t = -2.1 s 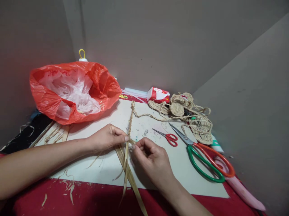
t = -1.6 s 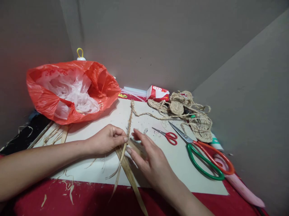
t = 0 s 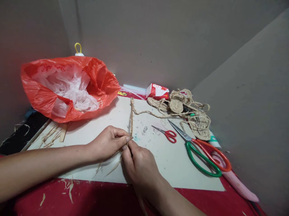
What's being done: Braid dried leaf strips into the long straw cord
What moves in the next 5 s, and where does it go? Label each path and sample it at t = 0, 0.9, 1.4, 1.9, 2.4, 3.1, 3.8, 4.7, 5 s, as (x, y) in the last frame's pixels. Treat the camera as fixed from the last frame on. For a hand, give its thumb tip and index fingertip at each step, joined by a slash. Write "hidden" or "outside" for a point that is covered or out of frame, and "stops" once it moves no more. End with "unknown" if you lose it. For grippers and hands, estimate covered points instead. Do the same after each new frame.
left hand: (132, 139)/(132, 149) (134, 137)/(128, 137) (127, 141)/(125, 147) (120, 163)/(126, 158) (131, 140)/(134, 148) (130, 142)/(130, 155) (130, 145)/(124, 150) (135, 141)/(130, 149) (136, 142)/(129, 151)
right hand: (126, 146)/(122, 146) (127, 138)/(126, 153) (127, 138)/(134, 154) (126, 141)/(131, 155) (131, 139)/(135, 153) (129, 145)/(133, 157) (131, 145)/(138, 158) (123, 185)/(124, 195) (133, 140)/(128, 148)

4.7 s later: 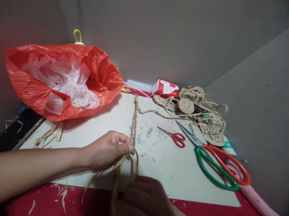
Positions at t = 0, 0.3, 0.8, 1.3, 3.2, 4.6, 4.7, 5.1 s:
left hand: (139, 147)/(132, 156) (140, 148)/(132, 158) (132, 151)/(130, 160) (130, 163)/(131, 169) (132, 153)/(125, 162) (134, 157)/(130, 166) (133, 155)/(129, 164) (120, 169)/(125, 170)
right hand: (123, 203)/(124, 213) (137, 144)/(130, 153) (132, 147)/(140, 166) (129, 150)/(133, 170) (130, 159)/(136, 175) (131, 151)/(139, 171) (131, 150)/(141, 169) (131, 152)/(138, 170)

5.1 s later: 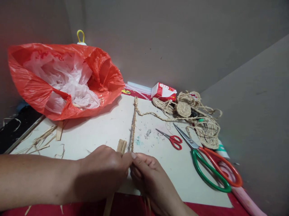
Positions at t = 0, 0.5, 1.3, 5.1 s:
left hand: (120, 170)/(125, 171) (119, 176)/(121, 171) (133, 153)/(130, 166) (137, 158)/(130, 167)
right hand: (131, 153)/(137, 171) (134, 152)/(135, 168) (130, 157)/(132, 170) (131, 159)/(128, 172)

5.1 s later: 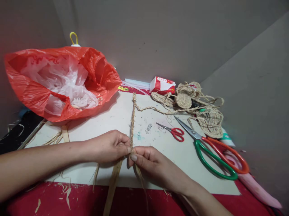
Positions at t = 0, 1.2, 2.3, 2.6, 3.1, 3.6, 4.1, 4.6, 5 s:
braided straw cord with loose leaf ends: (132, 126) (131, 124) (118, 113) (121, 117) (128, 114) (126, 101) (134, 104) (154, 98) (158, 113)
left hand: (137, 152)/(131, 161) (135, 154)/(124, 158) (116, 126)/(115, 133) (115, 131)/(112, 137) (118, 137)/(113, 142) (117, 127)/(114, 132) (119, 123)/(117, 129) (156, 101)/(142, 103) (155, 121)/(145, 120)
right hand: (131, 154)/(129, 167) (127, 152)/(128, 162) (131, 147)/(125, 138) (140, 116)/(138, 115) (130, 90)/(132, 90) (140, 79)/(141, 78) (165, 97)/(163, 103) (159, 101)/(155, 98) (157, 108)/(150, 107)

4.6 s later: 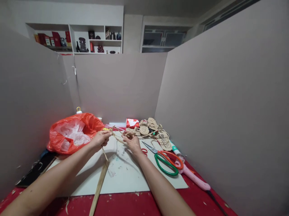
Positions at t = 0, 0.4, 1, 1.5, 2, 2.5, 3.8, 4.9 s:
braided straw cord with loose leaf ends: (118, 132) (118, 138) (122, 143) (118, 148) (116, 150) (116, 150) (116, 151) (115, 152)
left hand: (113, 132)/(112, 135) (112, 139)/(113, 141) (120, 156)/(123, 161) (118, 156)/(118, 157) (116, 153)/(116, 156) (116, 152)/(115, 156) (115, 155)/(117, 159) (113, 155)/(115, 160)
right hand: (124, 133)/(123, 132) (118, 136)/(118, 136) (116, 146)/(118, 151) (119, 152)/(119, 157) (117, 156)/(118, 160) (117, 157)/(118, 160) (118, 158)/(117, 159) (118, 158)/(116, 155)

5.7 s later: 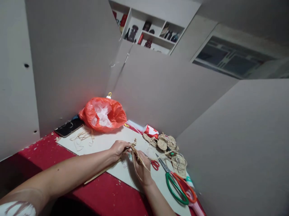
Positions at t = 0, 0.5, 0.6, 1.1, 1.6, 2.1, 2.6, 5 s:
braided straw cord with loose leaf ends: (133, 147) (123, 148) (122, 144) (130, 144) (130, 145) (136, 144) (138, 149) (160, 135)
left hand: (131, 146)/(131, 148) (123, 136)/(123, 136) (118, 133)/(117, 133) (128, 140)/(127, 140) (129, 142)/(127, 143) (128, 135)/(127, 137) (136, 150)/(135, 152) (129, 139)/(125, 143)
right hand: (133, 154)/(129, 150) (128, 156)/(124, 154) (127, 158)/(123, 159) (131, 154)/(128, 152) (133, 147)/(129, 147) (145, 147)/(141, 152) (140, 150)/(141, 158) (233, 112)/(231, 112)

